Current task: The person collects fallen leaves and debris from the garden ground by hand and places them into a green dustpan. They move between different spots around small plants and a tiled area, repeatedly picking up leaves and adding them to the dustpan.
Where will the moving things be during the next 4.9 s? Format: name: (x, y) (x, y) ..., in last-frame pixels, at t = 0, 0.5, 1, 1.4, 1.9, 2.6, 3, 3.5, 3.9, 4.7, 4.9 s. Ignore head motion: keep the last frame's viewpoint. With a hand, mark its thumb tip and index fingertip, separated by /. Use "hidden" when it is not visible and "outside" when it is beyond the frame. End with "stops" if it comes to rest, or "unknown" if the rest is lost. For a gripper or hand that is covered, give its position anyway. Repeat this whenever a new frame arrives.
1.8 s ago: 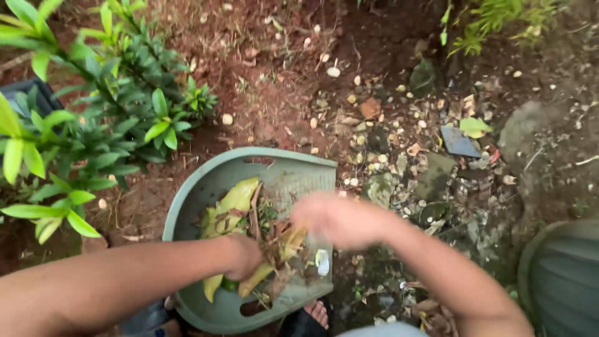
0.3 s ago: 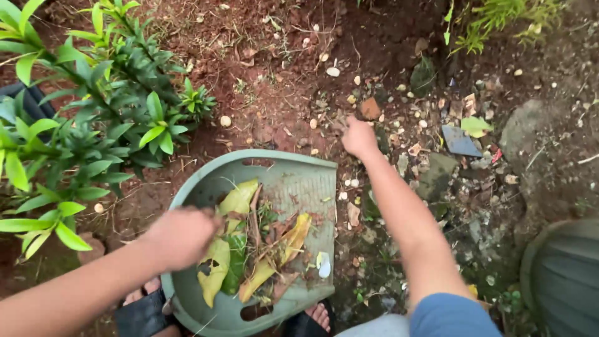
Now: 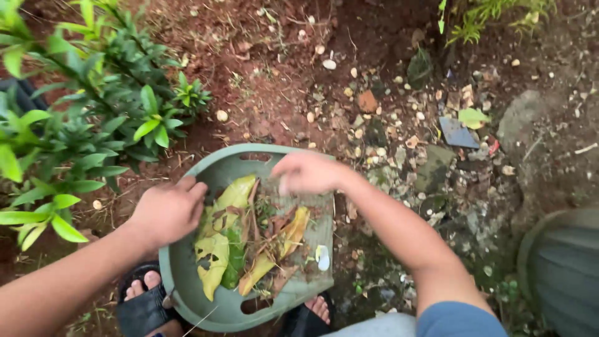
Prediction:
green plastic dustpan: (248, 236) (246, 236) (245, 236) (245, 235) (242, 226) (274, 196) (230, 198) (237, 195) (267, 211) (285, 215) (283, 214)
left hand: (200, 205)/(195, 199) (187, 208)/(177, 195) (181, 207)/(182, 191) (179, 208)/(182, 194) (181, 201)/(181, 193) (218, 175)/(224, 159) (165, 176)/(177, 158) (176, 165)/(184, 145) (210, 182)/(220, 170) (248, 196)/(243, 161) (181, 232)/(188, 201)
right hand: (283, 187)/(268, 178) (320, 122)/(318, 121) (311, 145)/(305, 123) (305, 143)/(289, 129) (288, 190)/(276, 151) (463, 208)/(469, 209) (454, 185)/(462, 184) (376, 229)/(373, 216) (376, 247)/(377, 237) (443, 210)/(441, 201) (442, 209)/(440, 200)

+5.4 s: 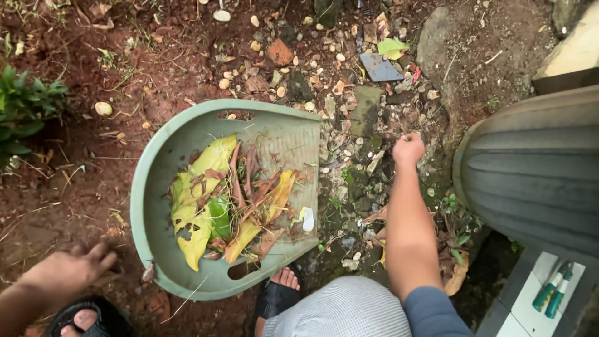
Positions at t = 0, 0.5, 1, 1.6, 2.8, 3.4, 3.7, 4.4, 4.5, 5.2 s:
green plastic dustpan: (225, 197) (225, 197) (225, 197) (225, 197) (234, 156) (306, 96) (310, 90) (311, 98) (301, 95) (278, 108)
broad light green leaf: (392, 48) (392, 48) (392, 48) (392, 48) (392, 48) (392, 48) (392, 48) (386, 52) (373, 60) (247, 131)
long curled brown leaf: (105, 276) (121, 267) (145, 235) (169, 203) hidden hidden hidden hidden hidden hidden
left hand: (104, 277)/(112, 259) (108, 271)/(123, 257) (171, 225)/(176, 201) (121, 256)/(119, 231) (165, 171)/(156, 163) (256, 67)/(257, 50) (262, 67)/(253, 28) (246, 94)/(242, 83) (234, 98)/(229, 86) (217, 113)/(205, 105)
right hand: (407, 145)/(402, 140) (300, 191)/(289, 200) (404, 136)/(419, 148) (428, 119)/(438, 116) (403, 124)/(401, 127) (341, 100)/(337, 88) (369, 104)/(366, 96) (382, 53)/(392, 44) (389, 48)/(392, 46) outside

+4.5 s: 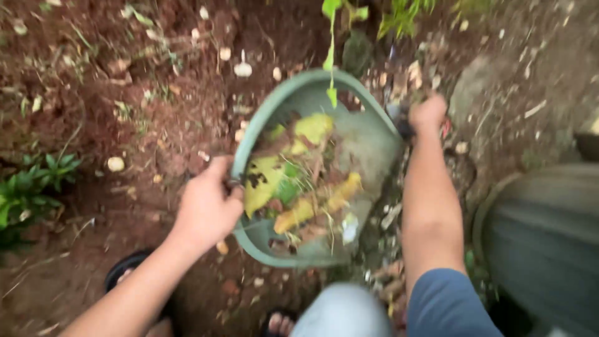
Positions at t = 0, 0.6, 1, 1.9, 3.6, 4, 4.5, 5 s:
green plastic dustpan: (314, 170) (288, 181) (284, 180) (271, 176) outside outside outside outside
broad light green leaf: (377, 91) outside stops
left hand: (239, 187)/(236, 168) (220, 201)/(209, 185) (219, 205)/(212, 186) (189, 171)/(191, 155) outside outside outside unknown
right hand: (415, 98)/(419, 95) (346, 36)/(349, 27) (355, 26)/(353, 27) (286, 45)/(291, 29) (331, 61)/(339, 45) outside outside outside

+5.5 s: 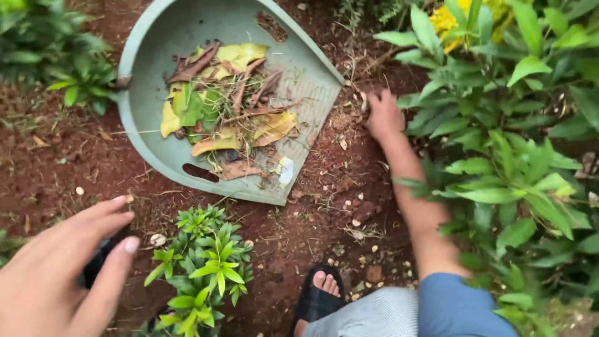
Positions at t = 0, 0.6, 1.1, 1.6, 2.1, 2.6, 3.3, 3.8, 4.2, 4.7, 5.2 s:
yellow-green feathery plant with roots: (459, 26) (459, 26) outside (401, 6) (241, 118) (122, 24) (103, 57) (425, 77) (468, 32) (461, 28) (461, 56)
left hand: (132, 243)/(131, 215) (149, 239)/(152, 216) (108, 257)/(113, 231) (136, 258)/(142, 223) (131, 272)/(143, 242) (128, 287)/(142, 254) (135, 284)/(149, 251) (125, 284)/(138, 250) (134, 277)/(140, 238) (140, 265)/(147, 232) (121, 272)/(125, 241)
right hand: (375, 117)/(370, 98) (350, 62)/(374, 43) (368, 47)/(362, 46) (311, 114)/(301, 121) (270, 137)/(268, 130) (221, 63)/(212, 62) (198, 118)/(199, 110) (380, 29)/(392, 27) (402, 61)/(406, 64) (391, 62)/(402, 60) (403, 92)/(409, 86)

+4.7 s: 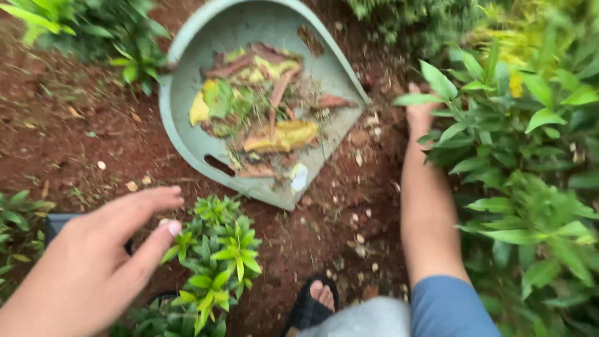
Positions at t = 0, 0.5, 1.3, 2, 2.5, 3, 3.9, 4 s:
yellow-green feathery plant with roots: (501, 51) (507, 71) (507, 71) (507, 71) (507, 71) (507, 71) hidden hidden
left hand: (174, 232)/(182, 203) (157, 235)/(164, 207) (174, 220)/(179, 203) (188, 224)/(195, 203) (179, 230)/(185, 210) (181, 230)/(187, 210) (336, 169)/(332, 161) (355, 174)/(349, 165)
right hand: (413, 82)/(424, 83) (421, 113)/(427, 107) (422, 161)/(429, 152) (405, 153)/(410, 146) (416, 173)/(416, 167) (416, 178)/(426, 172) (380, 173)/(410, 159) (375, 173)/(408, 150)

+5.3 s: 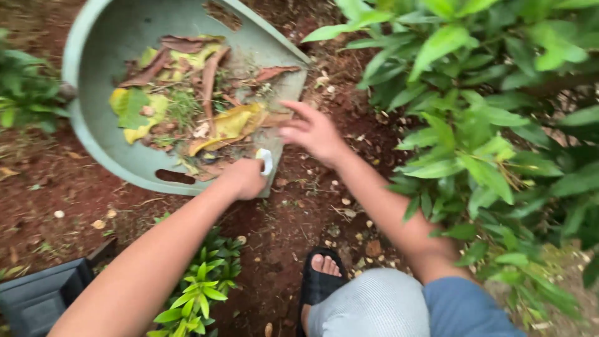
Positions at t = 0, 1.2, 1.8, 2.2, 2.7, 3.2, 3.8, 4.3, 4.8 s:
green plastic dustpan: (183, 92) (177, 94) (179, 92) (175, 93) (175, 90) (172, 96) (175, 97) (173, 100) (172, 102)
left hand: (262, 178)/(262, 173) (265, 176)/(261, 169) (264, 177)/(261, 170) (265, 177)/(261, 169) (263, 177)/(259, 170) (253, 184)/(249, 175) (289, 172)/(282, 165) (284, 176)/(278, 169) (276, 178)/(271, 171)
right hand: (279, 131)/(282, 100) (284, 157)/(288, 115) (263, 141)/(253, 121) (321, 101)/(317, 92) (288, 134)/(280, 111) (398, 105)/(402, 107) (387, 106)/(388, 109) (406, 137)/(407, 141) (396, 128)/(398, 114)

